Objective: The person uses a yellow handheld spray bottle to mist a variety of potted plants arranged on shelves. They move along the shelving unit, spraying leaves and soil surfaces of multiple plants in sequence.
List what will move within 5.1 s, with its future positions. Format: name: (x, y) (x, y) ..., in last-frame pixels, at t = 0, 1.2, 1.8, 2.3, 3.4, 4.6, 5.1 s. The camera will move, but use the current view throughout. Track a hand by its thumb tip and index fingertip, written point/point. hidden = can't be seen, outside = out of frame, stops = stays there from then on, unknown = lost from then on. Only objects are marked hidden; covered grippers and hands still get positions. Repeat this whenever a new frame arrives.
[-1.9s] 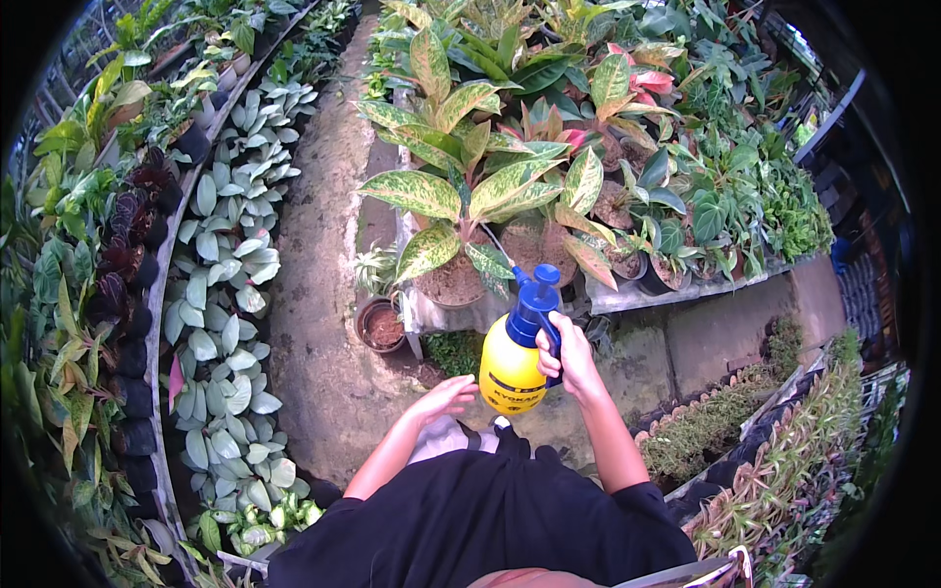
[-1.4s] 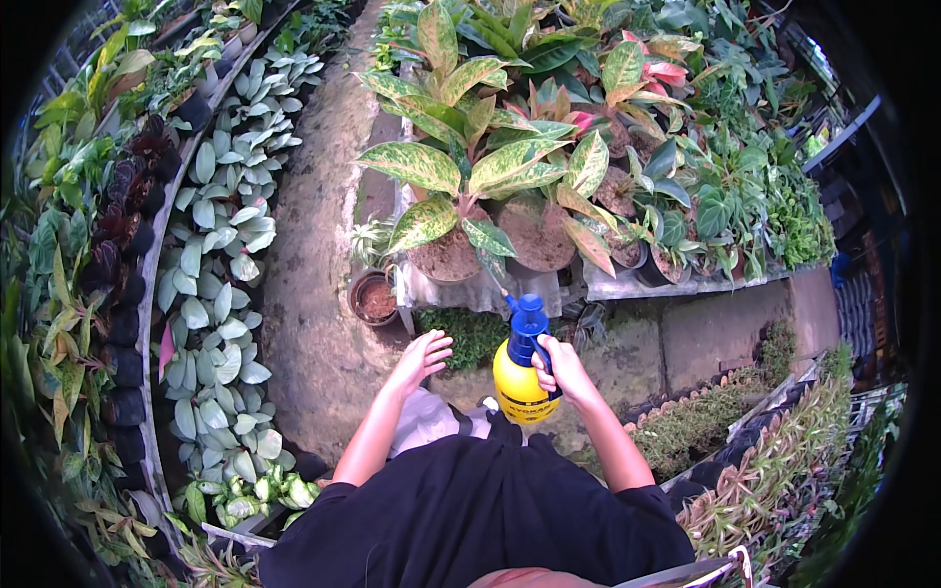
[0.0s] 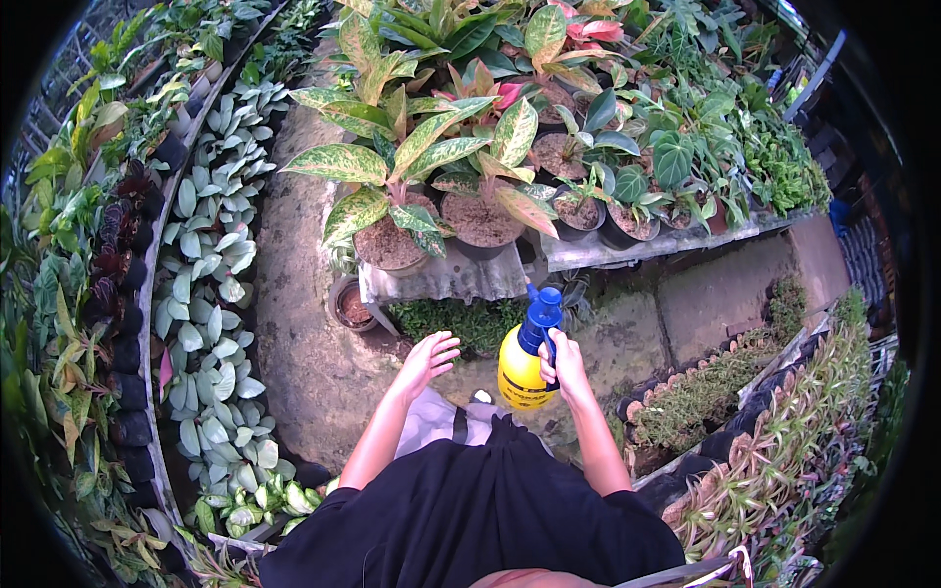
yellow spray bottle with blue top: (529, 359) (538, 334) (535, 346) (535, 352) (545, 356) (540, 345) (545, 337)
left hand: (437, 334)/(451, 334) (448, 332)/(460, 332) (445, 331)/(457, 332) (440, 329)/(453, 330) (466, 330)/(477, 331) (583, 269)/(585, 257) (582, 279)/(582, 266)
right hand: (555, 328)/(548, 356) (575, 305)/(562, 334) (565, 315)/(558, 349) (556, 317)/(551, 349) (564, 327)/(559, 355) (552, 326)/(539, 361) (558, 326)/(546, 358)

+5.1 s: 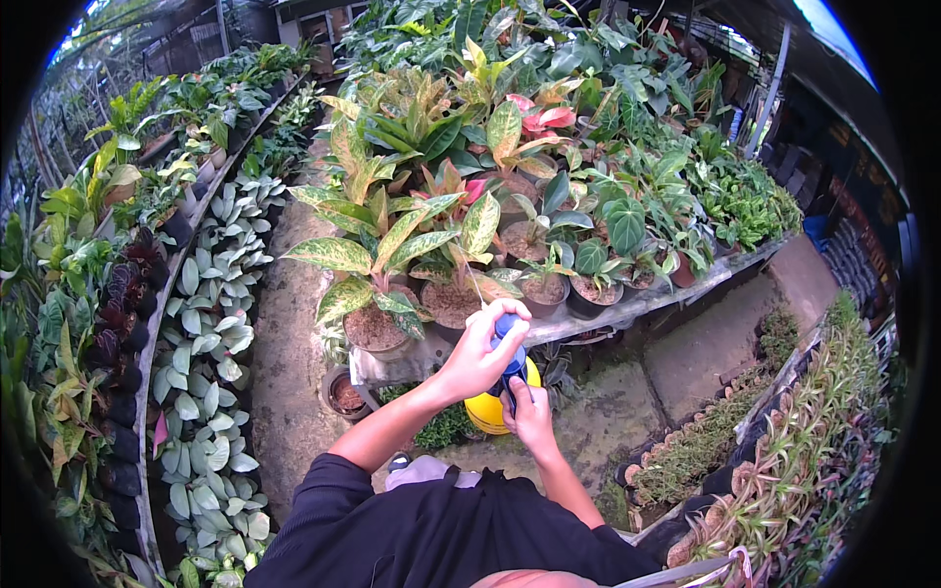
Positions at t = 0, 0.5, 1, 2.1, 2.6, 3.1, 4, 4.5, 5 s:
yellow spray bottle with blue top: (501, 385) (494, 393) (507, 383) (484, 330) (476, 353) (475, 298) (536, 351) (539, 332) (534, 353)
left hand: (523, 329)/(523, 319) (521, 342)/(524, 319) (477, 400)/(476, 386) (467, 375)/(470, 362) (463, 393)/(468, 385) (457, 345)/(458, 330) (509, 390)/(508, 379) (510, 372)/(508, 360) (507, 390)/(509, 385)
right hand: (515, 378)/(508, 407) (522, 368)/(512, 401) (533, 362)/(524, 394) (509, 318)/(498, 358) (489, 333)/(482, 368) (500, 285)/(487, 328) (568, 329)/(550, 361) (571, 315)/(553, 348) (563, 327)/(547, 359)

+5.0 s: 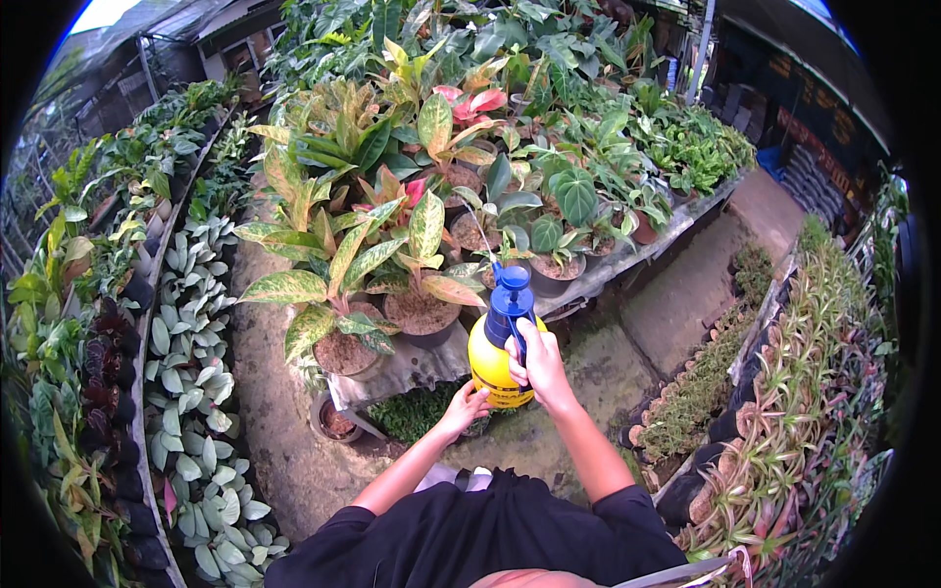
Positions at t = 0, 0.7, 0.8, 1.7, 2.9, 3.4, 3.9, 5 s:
yellow spray bottle with blue top: (504, 347) (506, 348) (510, 342) (516, 380) (513, 383) (511, 388) (510, 388) (522, 408)
left hand: (487, 387)/(489, 381) (487, 389)/(484, 379) (490, 384)/(486, 373) (500, 416)/(500, 411) (494, 415)/(495, 413) (493, 420)/(493, 418) (491, 422)/(492, 419) (500, 438)/(502, 439)
right hand: (526, 318)/(516, 353) (529, 319)/(519, 354) (535, 317)/(524, 354) (539, 346)/(529, 375) (537, 350)/(526, 379) (532, 353)/(521, 383) (532, 358)/(521, 386) (546, 373)/(536, 398)

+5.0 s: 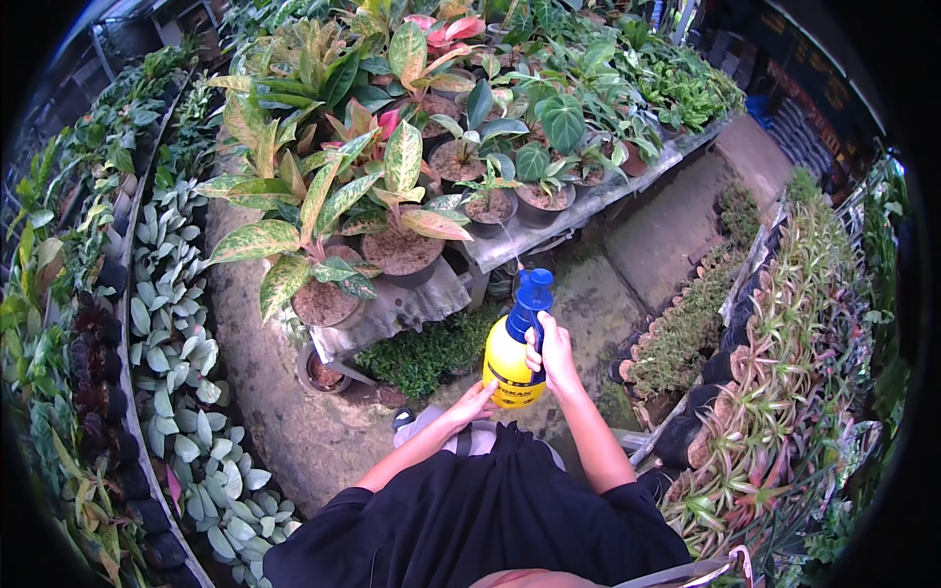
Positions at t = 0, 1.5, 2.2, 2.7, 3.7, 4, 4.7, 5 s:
yellow spray bottle with blue top: (518, 348) (477, 380) (430, 393) (484, 378) (620, 294) stops
left hand: (495, 381)/(496, 381) (431, 394)/(439, 393) (363, 434)/(376, 429) (381, 404)/(392, 400) (551, 303)/(554, 305) (544, 306)/(548, 307) (614, 304)/(620, 311) (613, 298)/(620, 307)
right hand: (543, 312)/(533, 339) (500, 344)/(502, 374) (467, 352)/(464, 383) (529, 338)/(522, 370) (636, 267)/(635, 292) (635, 260)/(634, 285) (633, 268)/(631, 292) (628, 269)/(624, 294)

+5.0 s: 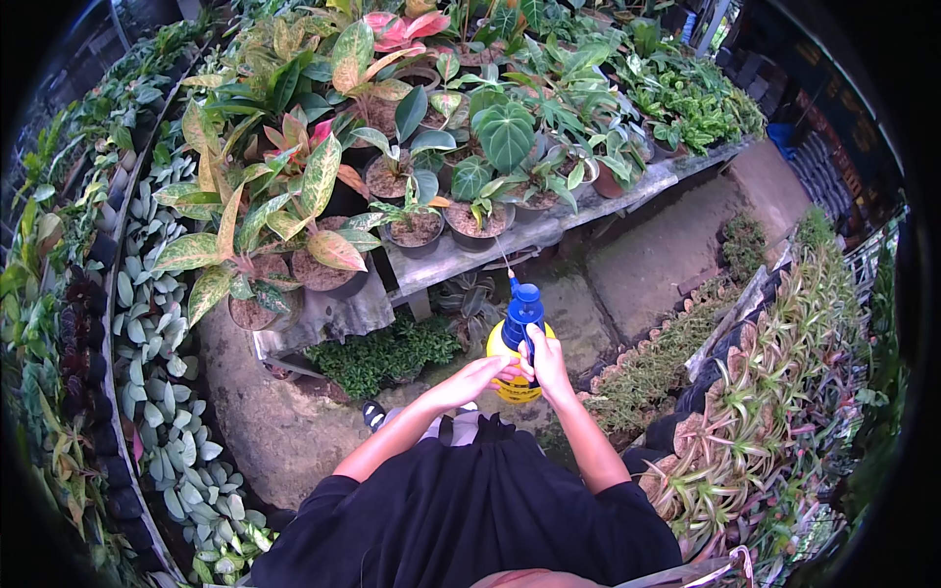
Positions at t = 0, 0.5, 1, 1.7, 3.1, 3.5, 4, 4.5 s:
yellow spray bottle with blue top: (519, 351) (499, 342) (466, 358) (459, 363) (452, 359) (455, 354) (447, 330) (446, 327)
left hand: (503, 357)/(521, 364) (492, 316)/(516, 334) (467, 330)/(484, 359) (456, 348)/(468, 383) (441, 331)/(452, 356) (446, 324)/(457, 349) (439, 305)/(451, 328) (438, 304)/(454, 331)
right hand: (536, 324)/(526, 352) (487, 365)/(496, 348) (449, 311)/(464, 306) (433, 307)/(456, 320) (489, 386)/(497, 373) (480, 387)/(496, 367) (467, 377)/(479, 362) (464, 376)/(480, 355)

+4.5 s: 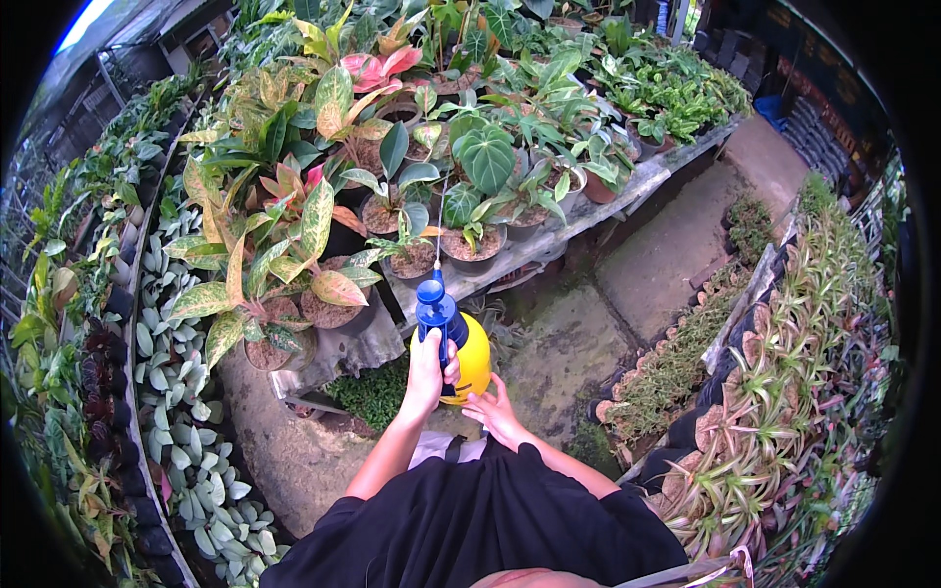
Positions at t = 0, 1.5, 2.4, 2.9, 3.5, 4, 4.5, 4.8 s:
yellow spray bottle with blue top: (448, 350) (448, 335) (423, 330) (400, 297) (380, 279) (366, 283) (363, 266) (388, 248)
left hand: (433, 328)/(451, 352) (434, 319)/(452, 342) (406, 305)/(421, 328) (376, 270)/(389, 292) (346, 259)/(364, 283) (338, 256)/(356, 279) (337, 240)/(352, 262) (368, 217)/(385, 237)
right hand: (473, 396)/(489, 374) (478, 376)/(493, 352) (451, 373)/(467, 353) (429, 348)/(452, 332) (414, 330)/(439, 308) (400, 329)/(422, 309) (397, 314)/(421, 298) (425, 290)/(443, 275)

